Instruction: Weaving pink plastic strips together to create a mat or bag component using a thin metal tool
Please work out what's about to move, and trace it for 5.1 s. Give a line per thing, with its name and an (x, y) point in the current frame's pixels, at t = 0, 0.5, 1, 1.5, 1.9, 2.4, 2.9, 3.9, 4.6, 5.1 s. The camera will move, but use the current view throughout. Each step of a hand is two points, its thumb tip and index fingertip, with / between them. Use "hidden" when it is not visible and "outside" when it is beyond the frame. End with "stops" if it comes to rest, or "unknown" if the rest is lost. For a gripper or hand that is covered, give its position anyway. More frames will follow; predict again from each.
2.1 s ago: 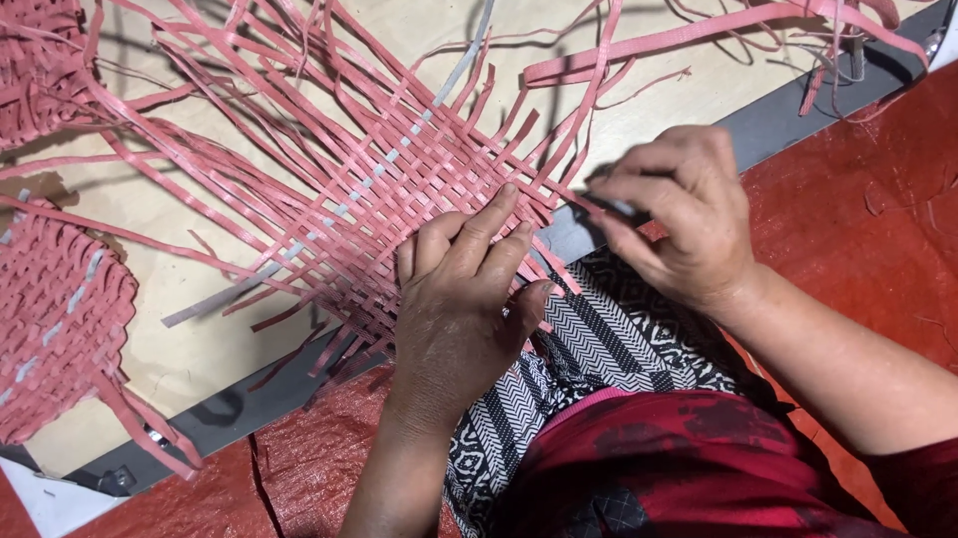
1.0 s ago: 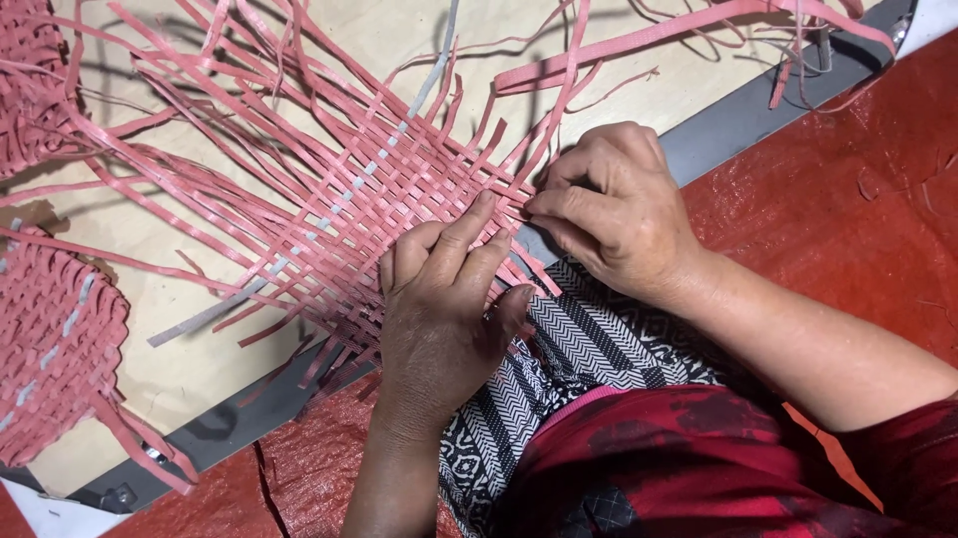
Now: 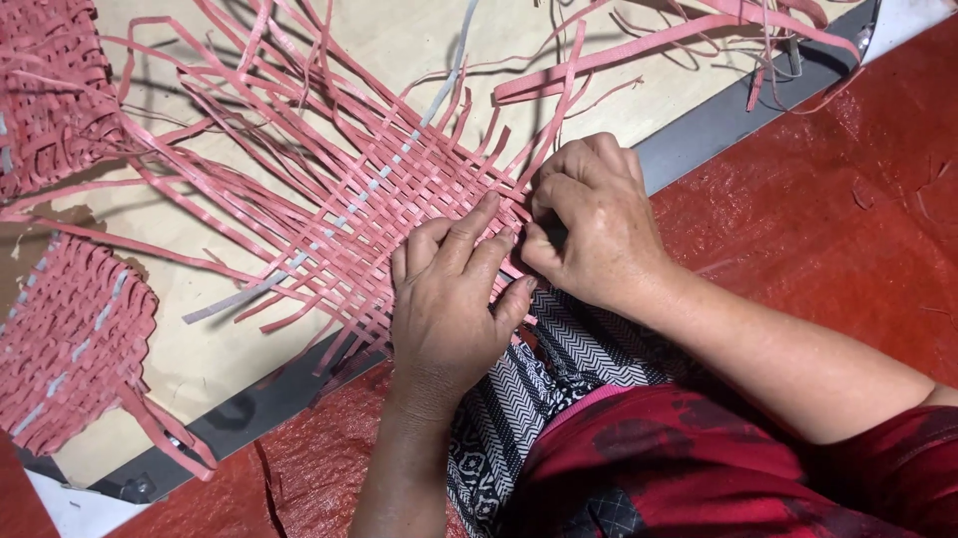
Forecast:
unfinished pink woven mat with loose strip ends: (397, 217) (393, 219) (396, 217) (401, 220) (401, 216) (394, 219) (390, 231) (401, 226) (387, 236) (396, 240)
left hand: (527, 285)/(512, 237) (522, 287)/(510, 243) (532, 279)/(504, 221) (534, 279)/(510, 226) (537, 280)/(513, 222) (540, 284)/(509, 207) (538, 292)/(512, 218) (460, 331)/(441, 293) (506, 321)/(488, 263) (409, 342)/(393, 302)
right hand: (537, 231)/(545, 215) (540, 236)/(541, 235) (550, 243)/(574, 246) (548, 239)/(571, 252) (545, 241)/(567, 249) (542, 240)/(543, 228) (544, 222)/(561, 233) (620, 260)/(619, 194) (547, 261)/(547, 226) (579, 272)/(545, 248)

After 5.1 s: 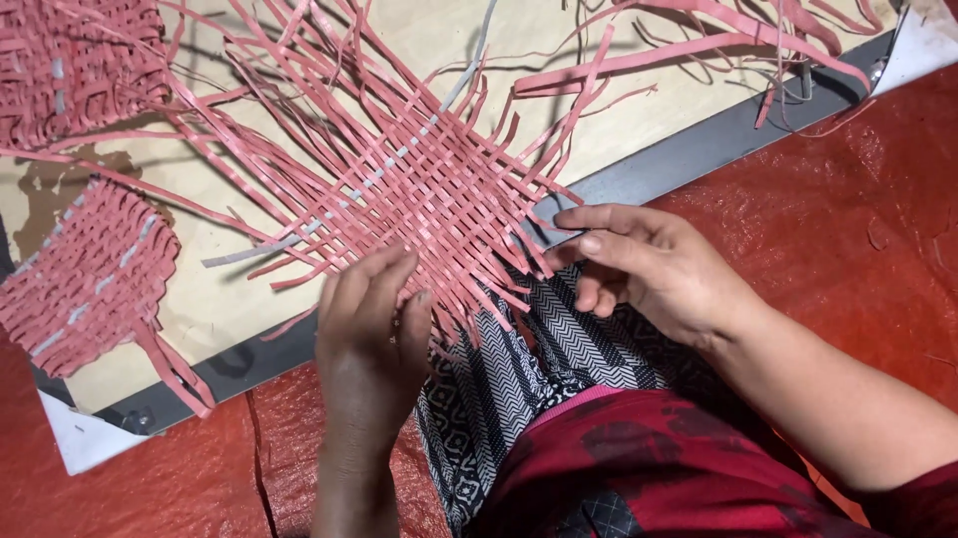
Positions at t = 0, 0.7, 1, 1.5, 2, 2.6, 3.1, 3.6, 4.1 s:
unfinished pink woven mat with loose strip ends: (419, 199) (401, 203) (391, 199) (379, 209) (364, 187) (343, 79) (379, 243) (381, 265) (371, 266)
left hand: (421, 295)/(410, 257) (416, 310)/(416, 269) (424, 287)/(420, 250) (467, 261)/(464, 220) (464, 253)/(428, 223) (285, 338)/(272, 337) (301, 355)/(320, 369) (291, 362)/(320, 365) (286, 346)/(309, 346)
right hand: (587, 247)/(557, 225) (526, 206)/(535, 210) (521, 235)/(515, 213) (518, 255)/(502, 241) (480, 242)/(453, 222) (313, 290)/(392, 284) (311, 335)/(279, 315) (286, 319)/(276, 312) (283, 317)/(275, 301)

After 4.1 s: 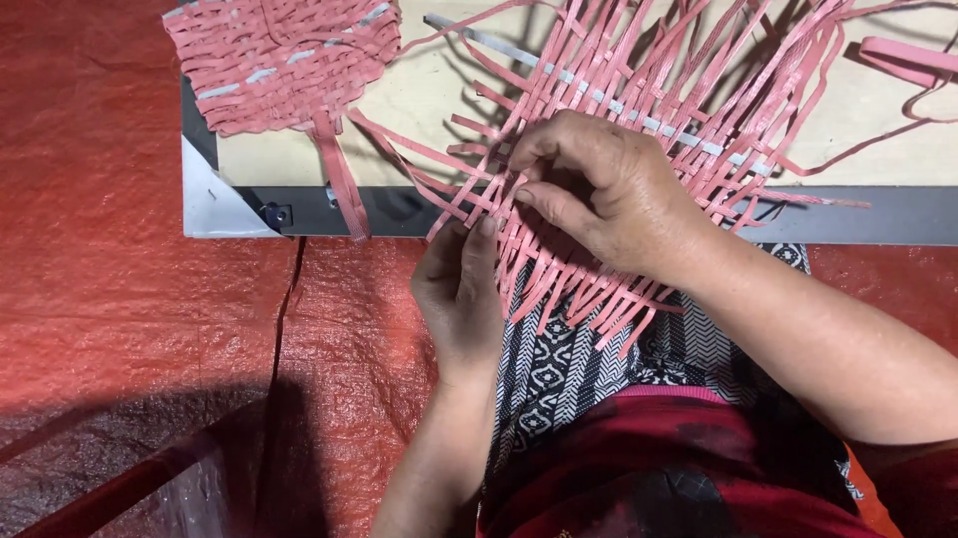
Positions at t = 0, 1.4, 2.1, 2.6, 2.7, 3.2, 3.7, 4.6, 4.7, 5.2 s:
unfinished pink woven mat with loose strip ends: (621, 179) (818, 47) (825, 63) (814, 75) (812, 74) (803, 73) (799, 70) (804, 64) (807, 65) (797, 65)
left hand: (488, 221)/(505, 232) (598, 211)/(598, 163) (655, 204)/(689, 213) (646, 209)/(629, 179) (675, 208)/(646, 173) (662, 182)/(665, 170) (645, 176)/(651, 187) (650, 181)/(662, 182) stops
right hand: (515, 190)/(518, 168) outside (724, 227)/(711, 183) (709, 207)/(700, 174) (696, 193)/(693, 167) (679, 154)/(711, 146) (674, 145)/(685, 129) (688, 170)/(697, 157) (689, 165)/(692, 143) (691, 173)/(691, 145)

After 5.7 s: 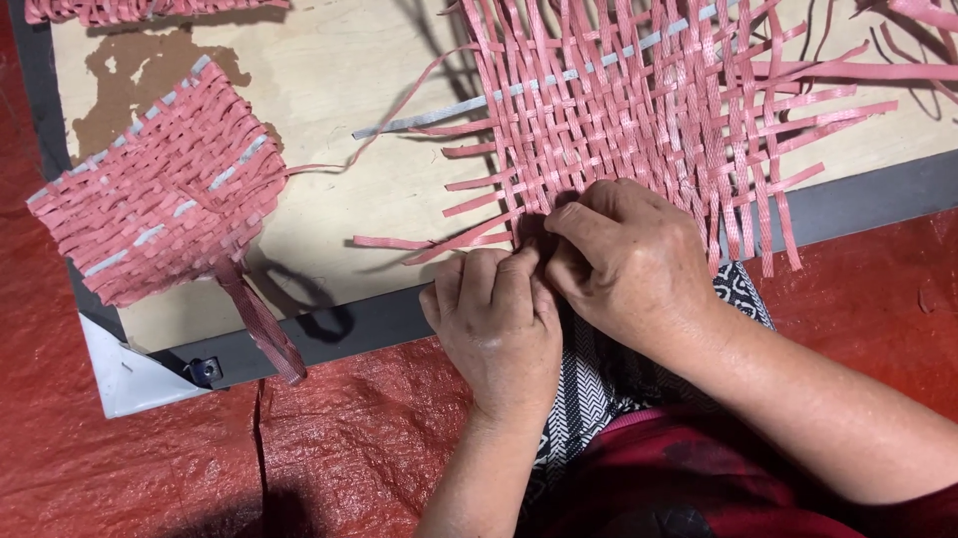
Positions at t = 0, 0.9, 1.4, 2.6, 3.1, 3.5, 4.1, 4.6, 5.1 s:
unfinished pink woven mat with loose strip ends: (617, 124) (621, 125) (623, 118) (625, 115) (647, 117) (661, 125) (683, 157) (711, 150) (781, 99)
left hand: (524, 268)/(534, 254) (529, 272)/(537, 255) (533, 262)/(538, 260) (540, 246)/(542, 257) (556, 249)/(549, 257) (558, 269)/(560, 266) (575, 288)/(545, 265) (541, 350)/(484, 283) (597, 270)/(588, 262)
right hand: (560, 240)/(555, 223) (559, 235)/(553, 220) (553, 227)/(550, 210) (565, 238)/(557, 219) (558, 235)/(562, 235) (576, 245)/(571, 224) (877, 214)/(905, 188) (771, 347)/(800, 234) (686, 230)/(728, 213)

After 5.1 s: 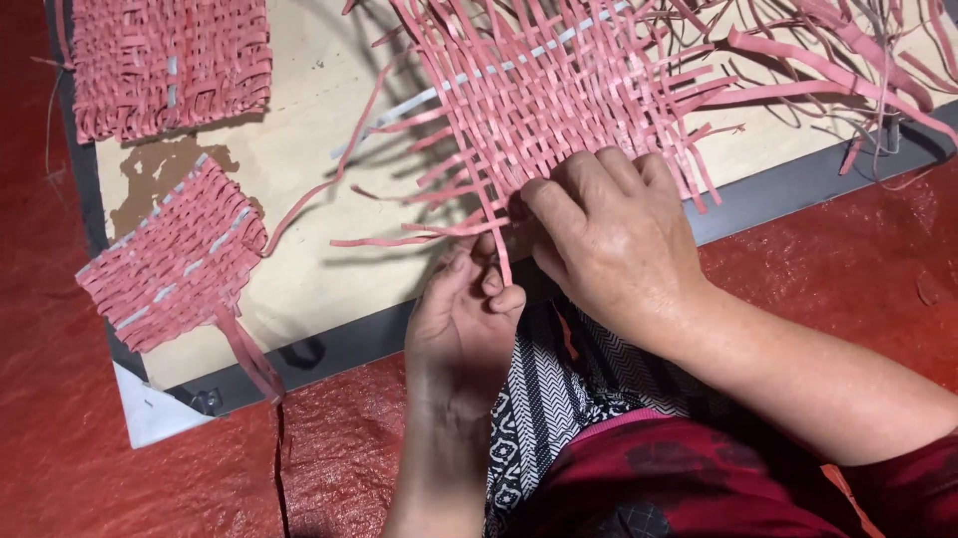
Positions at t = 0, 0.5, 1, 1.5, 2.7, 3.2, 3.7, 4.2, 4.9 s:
unfinished pink woven mat with loose strip ends: (557, 112) outside (526, 145) (532, 178) (505, 185) (504, 195) (504, 195) (507, 173) (514, 171)
left hand: (470, 254)/(462, 248) (647, 232)/(579, 106) (742, 271)/(670, 179) (671, 258)/(626, 212) (649, 252)/(621, 214) (737, 361)/(732, 304) (524, 249)/(523, 234) (583, 241)/(573, 216) (587, 240)/(575, 217)
right hand: (526, 214)/(544, 196) (648, 149)/(651, 114) (629, 218)/(631, 171) (693, 263)/(658, 245) (631, 200)/(599, 178) (678, 145)/(652, 130) (625, 249)/(633, 242) (618, 253)/(606, 241) (643, 234)/(642, 226)

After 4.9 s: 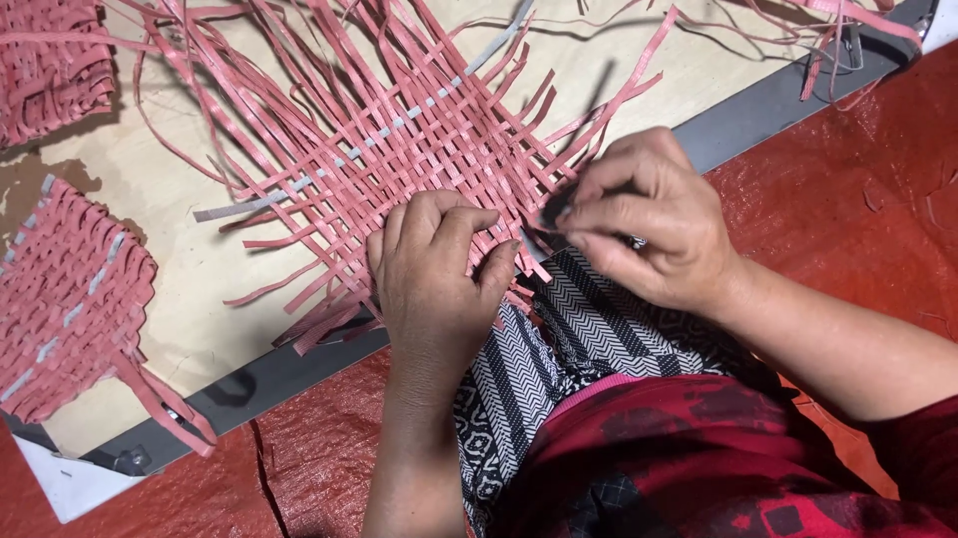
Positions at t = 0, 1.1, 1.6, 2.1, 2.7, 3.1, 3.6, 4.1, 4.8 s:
unfinished pink woven mat with loose strip ends: (415, 179) (423, 174) (414, 185) (424, 188) (430, 205) (395, 139) (397, 159) (443, 210) (463, 222)
left hand: (511, 246)/(493, 221) (541, 256)/(528, 225) (525, 267)/(527, 245) (529, 288)/(531, 269) (546, 300)/(542, 284) (567, 333)/(503, 206) (396, 327)/(359, 280) (418, 343)/(399, 322) (441, 334)/(433, 305)
right hand: (568, 234)/(566, 224) (577, 274)/(576, 252) (583, 253)/(573, 239) (533, 226)/(546, 240) (545, 228)/(579, 249) (548, 166)/(554, 181) (393, 346)/(417, 303) (465, 354)/(460, 332) (483, 364)/(474, 354)

